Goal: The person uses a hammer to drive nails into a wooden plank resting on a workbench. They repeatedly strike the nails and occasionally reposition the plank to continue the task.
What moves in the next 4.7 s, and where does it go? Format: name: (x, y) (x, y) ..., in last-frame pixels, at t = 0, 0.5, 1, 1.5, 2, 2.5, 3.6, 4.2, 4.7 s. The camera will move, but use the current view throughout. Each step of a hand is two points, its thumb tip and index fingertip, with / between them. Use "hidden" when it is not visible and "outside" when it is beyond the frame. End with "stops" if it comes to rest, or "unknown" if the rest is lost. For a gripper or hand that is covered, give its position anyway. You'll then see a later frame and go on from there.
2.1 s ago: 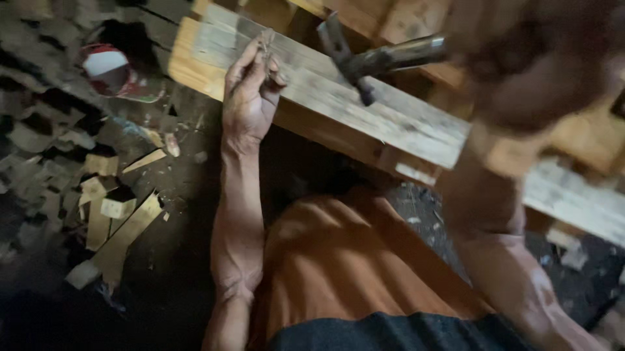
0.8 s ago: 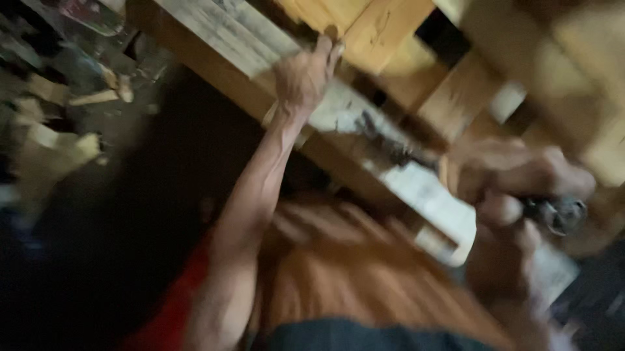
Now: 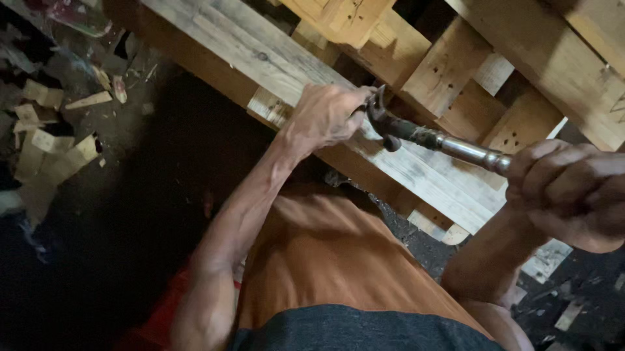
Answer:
metal claw hammer: (449, 145) (407, 105) (381, 94) (388, 96) (442, 135) (446, 134) (372, 110) (366, 113) (394, 67)
weathered gray plank: (366, 137) (366, 137) (332, 95) (331, 93) (366, 123) (366, 123) (366, 123) (336, 101) (329, 88)
bunch of small nails: hidden (290, 9) hidden hidden hidden (348, 85) hidden hidden hidden
left hand: (353, 102)/(367, 92) (294, 12)/(299, 17) (317, 16)/(310, 12) (317, 16)/(314, 17) (316, 30)/(321, 21) (338, 59)/(352, 65) (277, 7)/outside (305, 14)/outside (315, 13)/outside
right hand: (519, 219)/(549, 222) (454, 145)/(485, 140) (415, 126)/(436, 126) (478, 130)/(474, 131) (618, 206)/(568, 190) (619, 201)/(565, 193) (396, 88)/(383, 89) (420, 123)/(408, 111) (426, 133)/(414, 125)

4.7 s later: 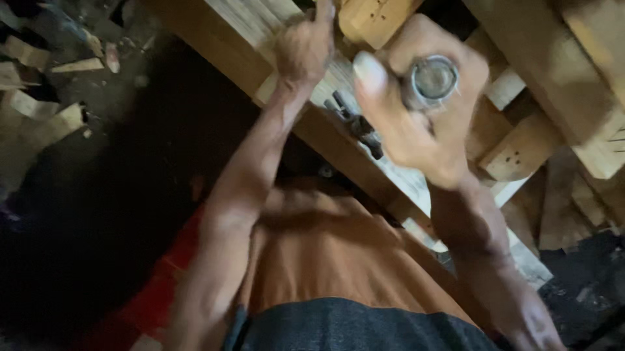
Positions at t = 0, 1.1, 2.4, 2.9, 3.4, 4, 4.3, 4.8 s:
metal claw hammer: (415, 96) (451, 188) (511, 286) outside outside outside (616, 341) (595, 343)
weathered gray plank: (342, 102) (358, 116) (358, 116) (358, 116) (448, 176) (483, 181) (486, 195) outside
bunch of small nails: hidden hidden (470, 167) (539, 256) (526, 258) hidden hidden hidden
left hand: (331, 21)/outside (328, 68)/(325, 61) (500, 157)/(497, 166) (541, 259)/(530, 252) (531, 266)/(528, 257) (511, 253)/(512, 248) (507, 241)/(496, 234) (563, 293)/(544, 286)
right hand: (440, 164)/(428, 155) (575, 267)/(560, 263) outside outside outside outside (559, 295)/(555, 332) (505, 301)/(528, 342)

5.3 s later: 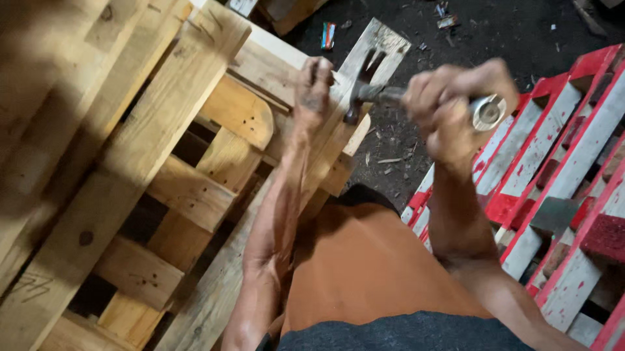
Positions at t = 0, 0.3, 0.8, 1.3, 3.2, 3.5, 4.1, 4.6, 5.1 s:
metal claw hammer: (395, 96) (399, 92) (403, 90) (405, 85) hidden hidden (346, 94) (379, 99) (453, 25)
weathered gray plank: (249, 224) (249, 224) (249, 224) (249, 224) (247, 192) (245, 184) (237, 227) (237, 227) (259, 216)
bunch of small nails: (314, 72) (329, 90) (342, 95) (338, 93) hidden hidden hidden hidden hidden
left hand: (327, 59)/(331, 69) (341, 80)/(343, 78) (358, 87)/(350, 74) (355, 87)/(349, 74) (348, 95)/(333, 107) (351, 90)/(336, 102) (327, 71)/(318, 91) outside/(356, 6) (352, 96)/(340, 105)
right hand: (451, 112)/(447, 99) (477, 85)/(470, 69) (480, 75)/(475, 62) (489, 56)/(477, 49) unknown

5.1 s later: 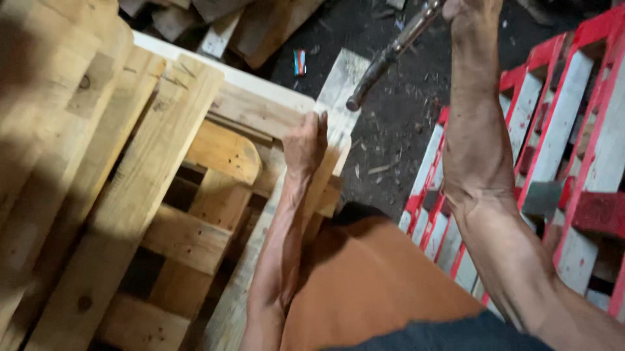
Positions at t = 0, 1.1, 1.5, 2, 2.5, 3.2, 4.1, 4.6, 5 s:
metal claw hammer: (402, 41) (322, 156) (192, 295) outside outside outside outside stops
weathered gray plank: (254, 244) (236, 290) (236, 290) (236, 290) (236, 290) (236, 290) (224, 284) outside outside
left hand: (324, 112)/(315, 123) (287, 50)/(296, 66) (134, 324)/(153, 318) outside unknown
right hand: (390, 16)/(422, 30) (324, 231)/(345, 207) (249, 243)/(256, 213) outside outside outside (238, 280)/(206, 279) outside outside

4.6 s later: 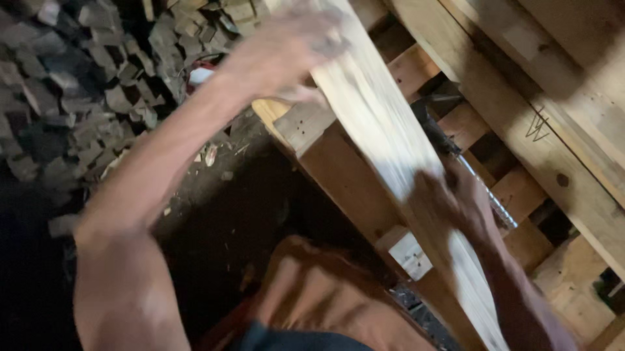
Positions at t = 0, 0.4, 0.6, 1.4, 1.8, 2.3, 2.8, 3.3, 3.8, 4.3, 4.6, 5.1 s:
metal claw hammer: (467, 168) (467, 168) (467, 168) (467, 168) (451, 141) (457, 144) outside outside outside outside outside outside
weathered gray plank: (405, 161) (301, 78) (262, 15) hidden hidden hidden hidden hidden outside outside outside hidden
left hand: (330, 110)/(355, 61) (271, 34)/(247, 11) outside (351, 13)/(350, 2) (408, 80)/(406, 67) (358, 40)/(360, 26) outside outside outside outside outside outside
right hand: (427, 182)/(436, 186) outside outside (466, 171)/(480, 169) (461, 174)/(479, 180) (470, 154)/(489, 162) (373, 46)/(380, 48) outside outside outside outside outside

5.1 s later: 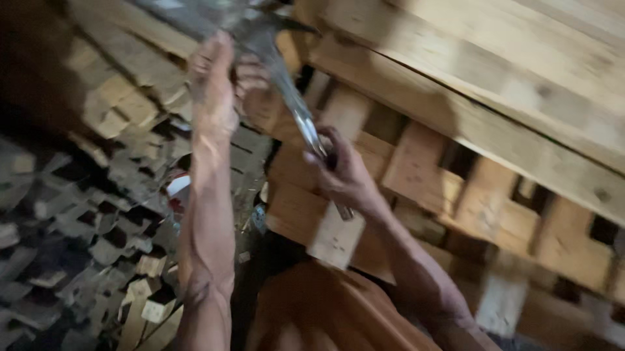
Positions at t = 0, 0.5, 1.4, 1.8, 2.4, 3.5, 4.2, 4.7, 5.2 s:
metal claw hammer: (301, 115) (457, 225) (520, 285) outside outside outside outside outside outside
pale plank with dark knot and protruding nails: (557, 171) (589, 189) (501, 201) (553, 217) (581, 325) (561, 330) (553, 325) (539, 316) (531, 320)
left hand: (229, 42)/(247, 50) (440, 143)/(452, 111) (467, 218)/(486, 171) (591, 253)/(607, 221) (568, 342)/(592, 308) outside outside outside outside
right hand: (296, 152)/(304, 129) (436, 241)/(443, 243) (509, 298)/(511, 298) outside outside outside outside outside outside

